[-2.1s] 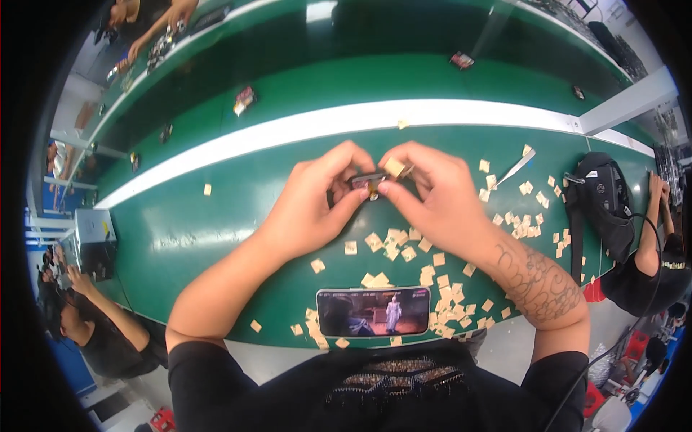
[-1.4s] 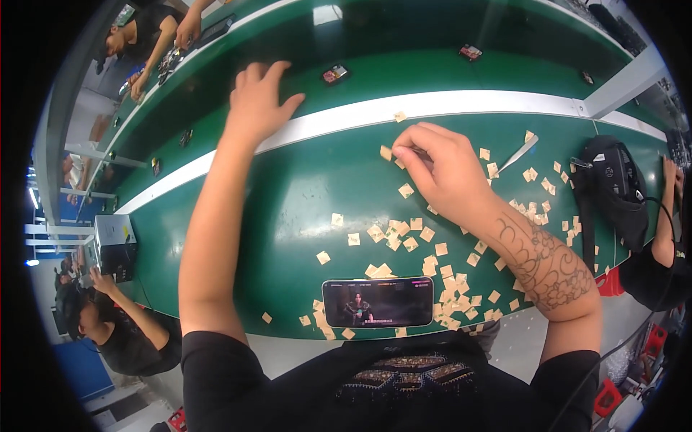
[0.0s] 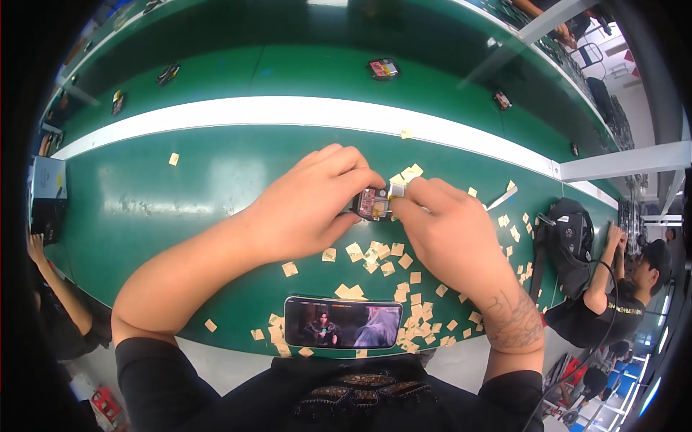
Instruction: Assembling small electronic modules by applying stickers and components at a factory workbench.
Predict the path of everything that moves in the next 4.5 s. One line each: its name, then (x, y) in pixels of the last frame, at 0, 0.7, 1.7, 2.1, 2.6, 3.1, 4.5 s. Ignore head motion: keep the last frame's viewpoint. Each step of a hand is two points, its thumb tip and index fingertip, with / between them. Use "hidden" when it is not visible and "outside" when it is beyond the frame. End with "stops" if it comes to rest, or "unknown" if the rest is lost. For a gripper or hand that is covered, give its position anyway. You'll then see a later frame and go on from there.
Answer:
small black module with red board and battery: (374, 203) (377, 212) (374, 211) (376, 207) (373, 215) (370, 211) (380, 166)
metal tweezers: (390, 212) (392, 216) (417, 194) (427, 199) (406, 208) (407, 207) (432, 189)
left hand: (345, 217)/(377, 187) (356, 230)/(378, 196) (355, 221)/(372, 196) (353, 223)/(372, 205) (355, 221)/(368, 202) unknown
right hand: (411, 221)/(403, 209) (413, 231)/(405, 215) (398, 199)/(394, 185) (407, 206)/(398, 189) (393, 210)/(387, 189) (386, 212)/(383, 193) (392, 185)/(400, 161)

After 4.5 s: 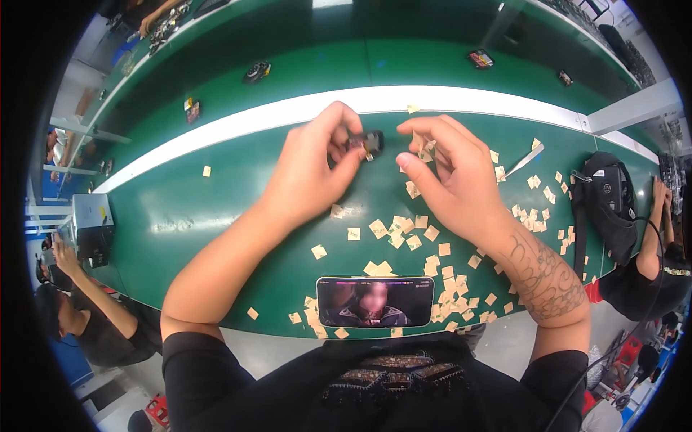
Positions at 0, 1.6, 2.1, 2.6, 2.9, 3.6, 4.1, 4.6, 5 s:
small black module with red board and battery: (367, 143) (392, 43) stops
small black module with red board and battery: (257, 71) (355, 143) (341, 161) (348, 165) (361, 174) (364, 174) (360, 177) (367, 187) (369, 186)
metal tweezers: (441, 158) (439, 146) (420, 160) (403, 174) (392, 182) (383, 182) hidden hidden hidden
left hand: (359, 150)/(355, 133) (344, 146)/(365, 115) (343, 187)/(352, 132) (357, 188)/(371, 135) (368, 198)/(382, 145) (366, 203)/(371, 154) (371, 201)/(375, 153) (374, 211)/(382, 165) (375, 211)/(382, 165)
right hand: (400, 161)/(404, 136) (415, 141)/(409, 134) (406, 171)/(391, 162) (417, 168)/(403, 160) (411, 193)/(391, 174) (402, 187)/(404, 180) (411, 179)/(412, 170) (422, 135)/(426, 141) (414, 141)/(422, 149)

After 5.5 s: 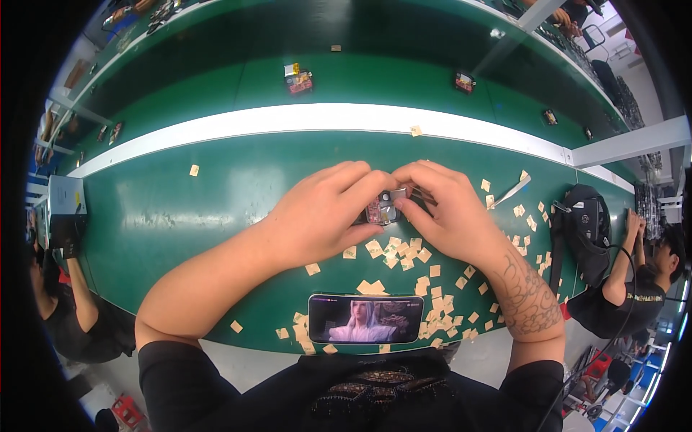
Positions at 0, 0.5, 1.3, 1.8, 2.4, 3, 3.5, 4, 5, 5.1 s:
small black module with red board and battery: (383, 207) (385, 209) (383, 208) (392, 211) (388, 217) (468, 215) (388, 92) (382, 65) stops
small black module with red board and battery: (298, 81) (298, 81) (298, 81) (298, 81) (298, 81) (298, 81) (298, 81) (426, 85) (401, 190) (399, 188)
metal tweezers: (423, 195) (439, 196) (415, 210) (410, 211) (405, 214) (405, 200) hidden hidden (408, 192) (412, 191)
left hand: (373, 231)/(388, 189) (367, 234)/(382, 213) (367, 233)/(379, 214) (366, 234)/(375, 207) (377, 235)/(380, 203) (358, 220)/(365, 187) (312, 100)/(315, 83) (386, 103)/(404, 62) (376, 213)/(401, 149) (377, 210)/(404, 149)
right hand: (399, 202)/(397, 185) (412, 216)/(404, 198) (397, 213)/(396, 196) (387, 219)/(389, 201) (395, 213)/(391, 205) (383, 204)/(383, 188) (389, 173)/(393, 153) (416, 163)/(407, 153) (423, 198)/(414, 189) (426, 199)/(421, 190)

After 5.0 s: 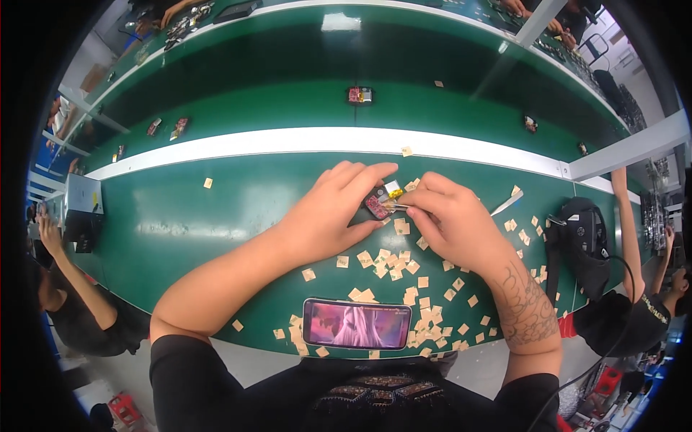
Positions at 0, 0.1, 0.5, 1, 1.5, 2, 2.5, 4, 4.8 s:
small black module with red board and battery: (381, 202) (382, 200) (388, 202) (384, 203) (383, 202) (384, 211) (383, 210) (387, 213) (382, 218)
metal tweezers: (400, 206) (404, 206) (402, 207) (416, 190) (419, 194) (422, 199) hidden hidden (421, 216)
left hand: (372, 226)/(393, 166) (373, 224)/(395, 167) (378, 220)/(395, 176) (372, 217)/(382, 188) (373, 224)/(385, 213) (371, 224)/(381, 202) (371, 225)/(381, 198) (372, 231)/(381, 211) (368, 233)/(376, 208)
right hand: (414, 212)/(406, 204) (417, 213)/(412, 204) (415, 216)/(416, 209) (421, 196)/(415, 189) (436, 176)/(432, 172) (411, 192)/(413, 189) (441, 185)/(432, 178) (393, 223)/(392, 198) (402, 220)/(395, 205)

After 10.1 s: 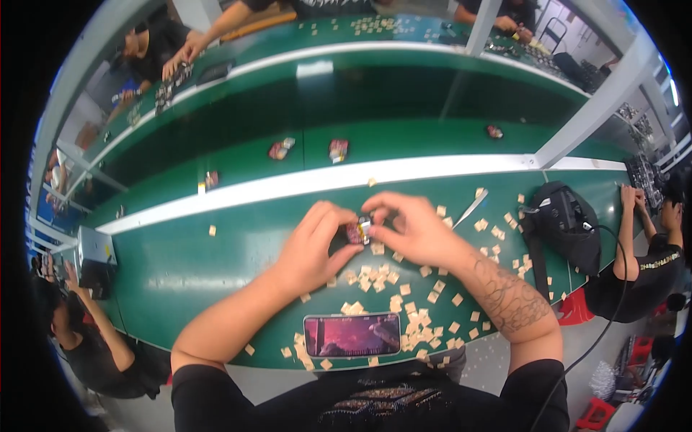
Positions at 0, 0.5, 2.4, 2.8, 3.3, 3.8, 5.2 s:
small black module with red board and battery: (359, 231) (376, 163) (368, 135) stops
small black module with red board and battery: (338, 149) hidden (355, 222) (356, 226) (356, 227) (359, 226) (361, 231)
metal tweezers: hidden hidden (378, 229) (378, 233) (378, 231) (401, 219) hidden
left hand: (358, 249)/(353, 220) (379, 168)/(379, 155) (353, 242)/(363, 213) (354, 245)/(362, 217) (356, 242)/(361, 217) (353, 245)/(359, 216) (351, 251)/(358, 233)
right hand: (373, 230)/(368, 215) (412, 169)/(422, 151) (394, 236)/(377, 227) (394, 239)/(389, 230) (390, 231)/(386, 226) (393, 221)/(387, 216) (370, 240)/(370, 230)

